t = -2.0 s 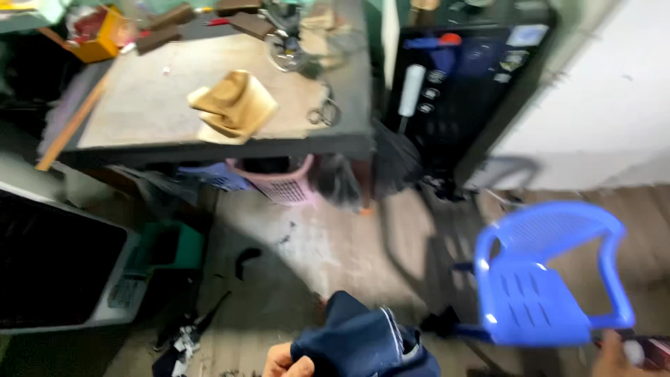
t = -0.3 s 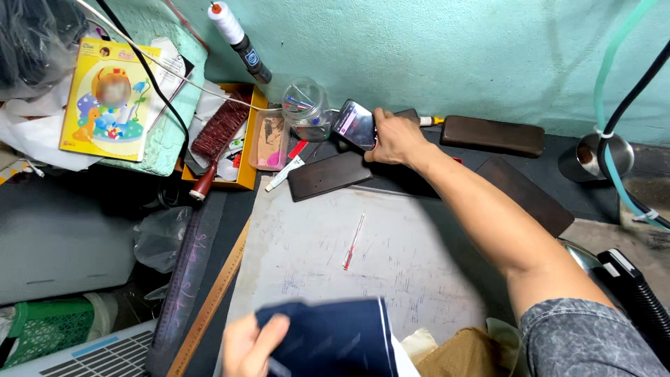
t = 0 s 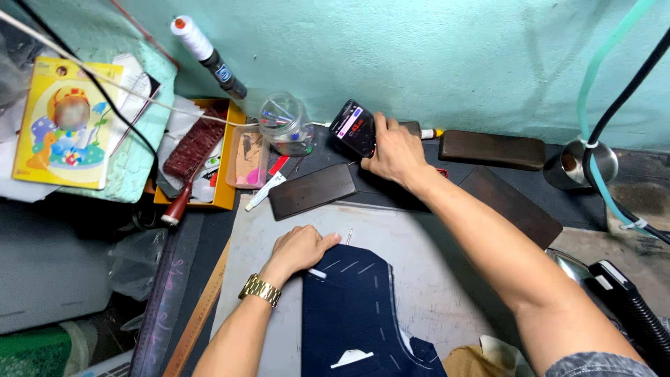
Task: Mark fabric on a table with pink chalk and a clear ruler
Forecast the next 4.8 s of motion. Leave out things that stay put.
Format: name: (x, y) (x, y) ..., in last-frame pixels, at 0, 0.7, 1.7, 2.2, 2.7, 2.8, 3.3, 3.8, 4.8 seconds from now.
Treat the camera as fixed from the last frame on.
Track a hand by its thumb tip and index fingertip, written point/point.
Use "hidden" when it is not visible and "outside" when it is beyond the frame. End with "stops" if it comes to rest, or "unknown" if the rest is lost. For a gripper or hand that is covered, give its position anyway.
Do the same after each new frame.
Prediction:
navy blue jacket: (354, 314) (381, 358) (381, 358) (381, 358) (381, 358) (381, 358) (381, 358) (381, 358) (381, 343)
black smartphone: (354, 129) (269, 128) stops
thick brown metal weight block: (408, 130) (277, 151) (283, 150) (281, 142) stops
steam iron: (607, 304) (607, 304) (607, 304) (536, 207) (538, 205) (548, 203) (535, 200) (537, 138) (540, 154)
tan pressing cloth: (484, 359) (484, 359) (484, 359) (484, 359) (484, 359) (484, 359) (484, 359) (518, 331) (194, 246)
left hand: (333, 235)/(313, 259) (250, 151)/(234, 150) (260, 175)/(229, 156) unknown
right hand: (359, 162)/(373, 123) (299, 146)/(291, 121) (318, 153)/(330, 131) (544, 234)/(553, 204) (528, 204)/(529, 186) (525, 226)/(528, 210) (531, 189)/(535, 178) (542, 130)/(550, 125) (471, 331)/(468, 321)

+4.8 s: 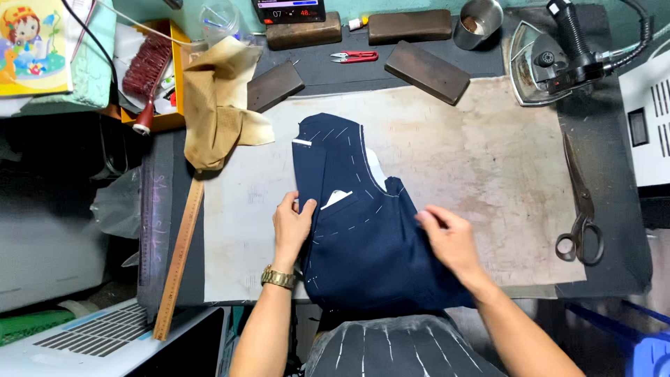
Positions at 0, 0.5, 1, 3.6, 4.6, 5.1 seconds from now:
navy blue jacket: (361, 230) (387, 225) (391, 222) (331, 221) (335, 222) (329, 184)
left hand: (314, 203)/(303, 196) (258, 266)/(258, 245) (171, 339)/(128, 321) (308, 361)/outside (247, 210)/(252, 198) unknown
right hand: (427, 211)/(428, 205) (398, 230)/(403, 246) (417, 245)/(417, 240) (552, 210)/(571, 205) (538, 284)/(549, 306) unknown

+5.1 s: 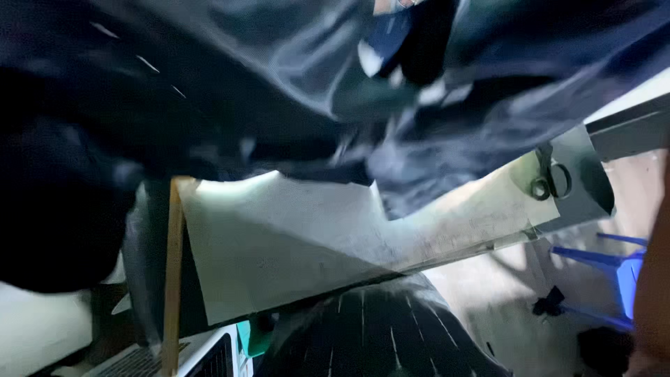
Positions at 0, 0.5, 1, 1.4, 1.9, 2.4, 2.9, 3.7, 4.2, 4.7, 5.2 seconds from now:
navy blue jacket: (304, 174) (286, 128) (313, 141) (317, 141) (326, 141) (342, 175) (364, 172) stops
tan pressing cloth: (167, 87) (167, 87) (167, 87) (167, 87) (167, 87) (167, 87) (167, 87) (167, 87) (182, 96) (185, 84) (185, 84)
pink tailor's chalk: hidden hidden hidden hidden hidden hidden hidden hidden (151, 102) (145, 88) (138, 73)

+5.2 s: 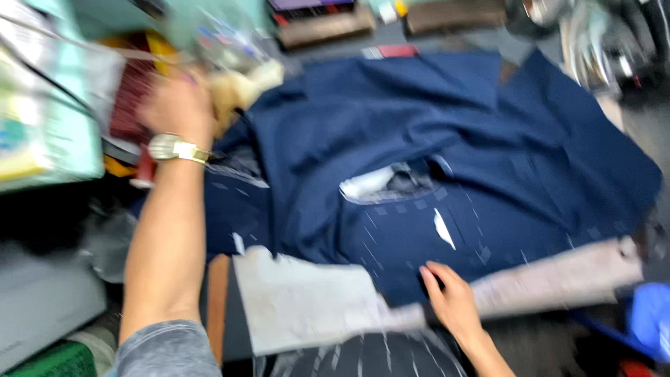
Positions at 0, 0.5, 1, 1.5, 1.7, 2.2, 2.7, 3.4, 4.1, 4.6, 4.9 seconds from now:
pink tailor's chalk: (188, 78) (422, 292) (421, 292) (389, 286) (387, 284) (382, 284) (383, 283) (403, 285) (472, 272) (474, 271) (494, 279)
left hand: (196, 89)/(190, 93) (414, 292)/(410, 288) (392, 322)/(387, 316) (391, 300)/(383, 290) (390, 298)/(381, 285) (389, 297)/(380, 283) (388, 298)/(379, 284) (389, 298)/(379, 285) (397, 292)/(386, 280) stops
right hand: (425, 273)/(425, 267) (423, 302)/(417, 288) (421, 294)/(416, 291) (396, 286)/(392, 283) (393, 285)/(390, 282) (389, 282)/(386, 281) (389, 281)/(386, 280) (407, 283)/(407, 283) (477, 273)/(475, 272) (480, 274)/(476, 273) (491, 282)/(487, 276)

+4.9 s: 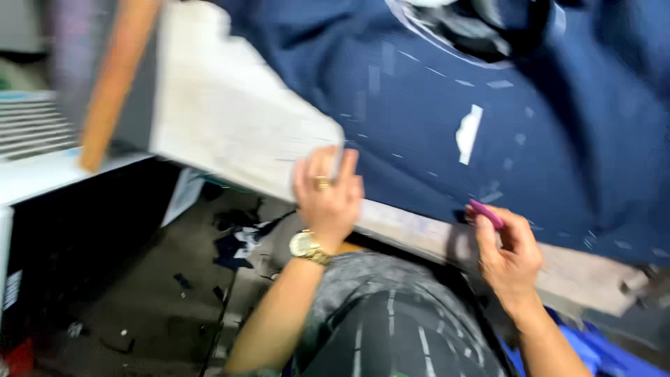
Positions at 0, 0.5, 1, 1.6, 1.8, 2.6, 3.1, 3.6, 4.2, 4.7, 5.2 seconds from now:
pink tailor's chalk: (486, 214) (455, 211) (443, 215) (440, 213) (435, 220) (488, 235) (471, 246) (465, 242) (465, 240) stops
clear plastic ruler: hidden outside outside outside outside (446, 187) (438, 197) (432, 191) stops
left hand: (351, 174)/(352, 151) (70, 55)/(47, 43) (62, 26)/(53, 16) (41, 43)/(46, 41) outside/(10, 56) (416, 210)/(418, 184) (407, 212)/(410, 188) (404, 206)/(408, 183) stops
right hand: (477, 218)/(477, 210) (447, 217)/(451, 208) (437, 219)/(440, 210) (434, 213)/(437, 206) (429, 222)/(432, 215) (482, 233)/(486, 227) (465, 245)/(472, 247) (456, 241)/(464, 244) (459, 239)/(465, 241) stops

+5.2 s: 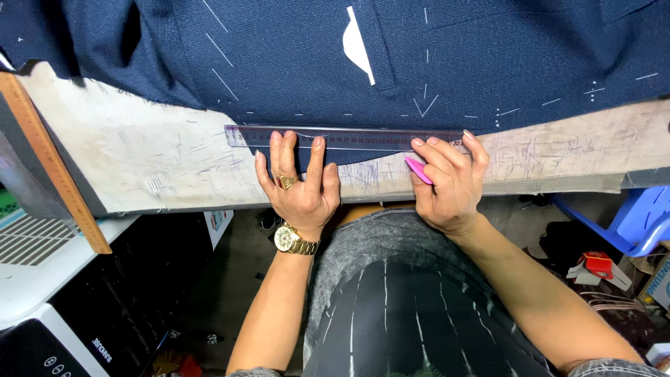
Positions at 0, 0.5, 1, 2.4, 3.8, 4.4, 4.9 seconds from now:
pink tailor's chalk: (419, 170) (418, 168) (418, 167) (220, 128) (325, 127) (439, 77) (286, 90)
clear plastic ruler: (348, 138) (348, 137) (348, 139) (278, 138) (307, 143) (322, 149) (308, 205)
left hand: (332, 164)/(323, 138) (331, 164)/(322, 138) (346, 168)/(341, 140) (334, 171)/(330, 146) (332, 178)/(335, 152) (335, 183)/(335, 156) (270, 234)/(277, 222)
right hand: (406, 171)/(418, 171) (407, 172)/(418, 170) (408, 170)/(418, 171) (228, 132)/(225, 124) (341, 132)/(340, 128) (422, 109)/(430, 99) (283, 99)/(270, 82)

